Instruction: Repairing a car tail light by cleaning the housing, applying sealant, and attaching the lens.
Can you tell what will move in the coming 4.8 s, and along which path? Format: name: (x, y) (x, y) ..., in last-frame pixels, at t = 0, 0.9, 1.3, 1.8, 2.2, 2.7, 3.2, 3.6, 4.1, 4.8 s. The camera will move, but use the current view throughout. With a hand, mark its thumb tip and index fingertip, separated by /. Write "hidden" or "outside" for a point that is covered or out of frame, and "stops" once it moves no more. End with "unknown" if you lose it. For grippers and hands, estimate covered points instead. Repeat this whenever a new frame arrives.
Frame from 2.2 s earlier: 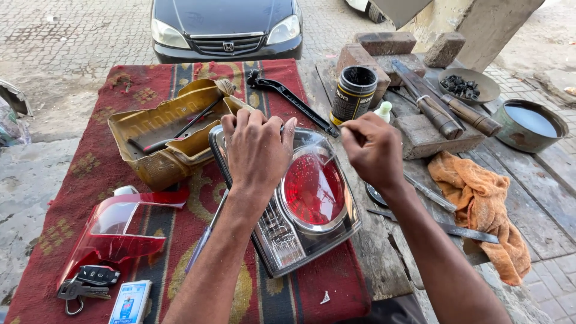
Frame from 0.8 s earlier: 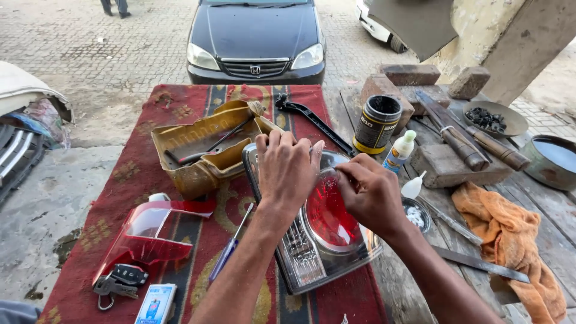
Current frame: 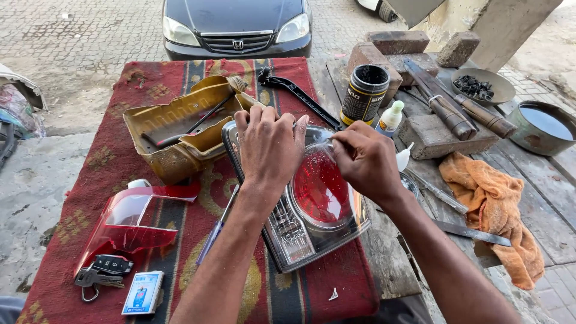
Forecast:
thin metal scraper blade: (328, 140) (330, 138) (326, 142) (330, 138) (326, 143) (326, 140) (335, 136) (349, 128) (327, 141) (322, 145)
right hand: (333, 142)/(330, 141) (337, 140)/(336, 139) (334, 146)/(330, 146) (340, 141)/(335, 141) (333, 147)/(330, 147) (333, 143)/(331, 141) (344, 138)/(340, 134) (358, 131)/(353, 128) (334, 143)/(331, 139) (329, 147)/(323, 147)

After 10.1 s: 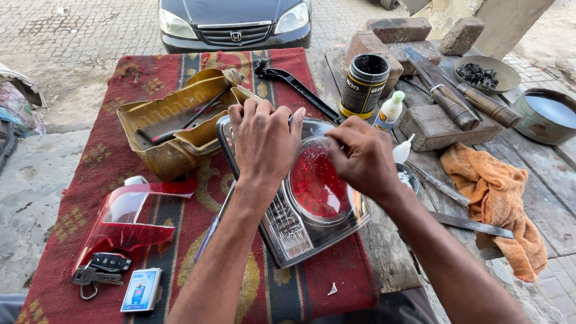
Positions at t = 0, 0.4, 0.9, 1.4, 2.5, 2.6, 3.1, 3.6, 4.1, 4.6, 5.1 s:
right hand: (327, 140)/(325, 139) (338, 133)/(332, 132) (329, 140)/(325, 139) (321, 143)/(317, 143) (331, 141)/(325, 143) stops

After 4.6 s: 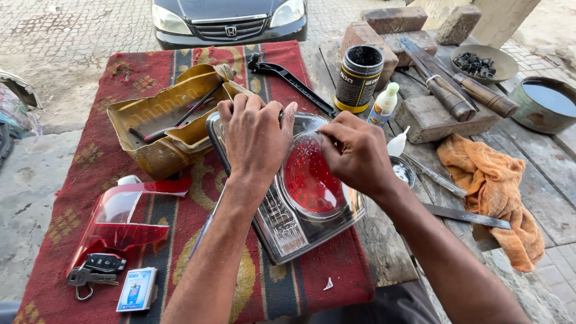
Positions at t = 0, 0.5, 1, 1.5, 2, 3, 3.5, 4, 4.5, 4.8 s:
right hand: (322, 136)/(316, 136) (323, 132)/(319, 133) (327, 127)/(323, 129) (319, 136)/(317, 138) (322, 135)/(316, 133) (329, 127)/(324, 129) (325, 133)/(320, 133) (319, 138)/(316, 140) (320, 137)/(315, 137) (327, 127)/(325, 128)

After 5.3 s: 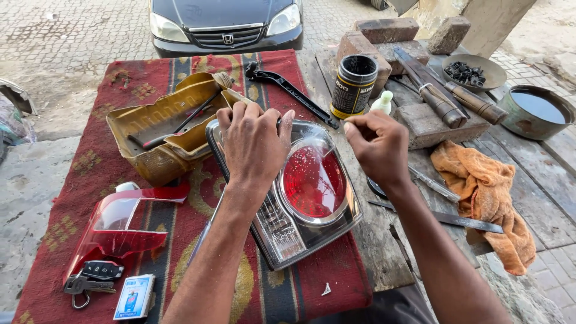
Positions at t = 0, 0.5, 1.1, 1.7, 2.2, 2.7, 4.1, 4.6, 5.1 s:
car tail light with round red lens: (288, 187) (289, 187) (288, 184) (289, 185) (286, 187) (286, 187) (305, 132) stops
thin metal scraper blade: (342, 122) (347, 151) (355, 147) (355, 147) (356, 147) (357, 146) (388, 136) stops
left hand: (292, 115)/(277, 121) (292, 115)/(281, 123) (365, 185)/(351, 150) (345, 169)/(322, 128) (363, 189)/(348, 164) (354, 182)/(335, 189) (307, 108)/(276, 104) (304, 122)/(290, 96) (305, 109)/(292, 98)
right hand: (348, 127)/(345, 123) (346, 136)/(340, 137) (356, 129)/(349, 131) (358, 128)/(349, 129) (358, 131)/(353, 131) (358, 129)/(355, 131) (394, 117)/(387, 120) stops

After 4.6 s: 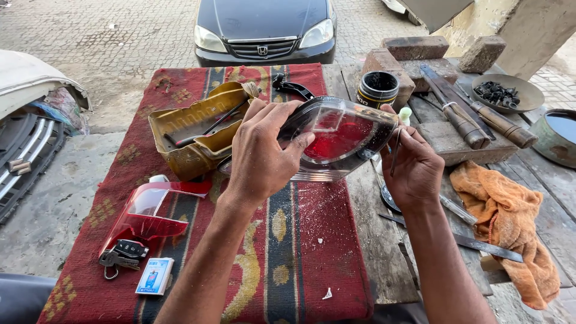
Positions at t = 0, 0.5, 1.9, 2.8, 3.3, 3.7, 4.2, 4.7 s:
car tail light with round red lens: (317, 142) (317, 142) (319, 143) (320, 144) (323, 151) (324, 156) (315, 164) (323, 135)
thin metal scraper blade: (396, 151) (396, 151) (396, 152) (396, 153) (395, 153) (393, 154) (378, 164) (373, 158)
left hand: (315, 131)/(303, 108) (315, 119)/(304, 109) (312, 135)/(306, 105) (320, 132)/(312, 112) (325, 144)/(312, 125) (330, 155)/(315, 126) (332, 161)/(327, 129) (301, 125)/(292, 119)
right hand: (401, 133)/(395, 137) (401, 134)/(394, 136) (401, 133)/(396, 134) (401, 135)/(396, 136) (400, 136)/(394, 137) (398, 135)/(392, 135) (380, 144)/(376, 146) (375, 142)/(376, 146)

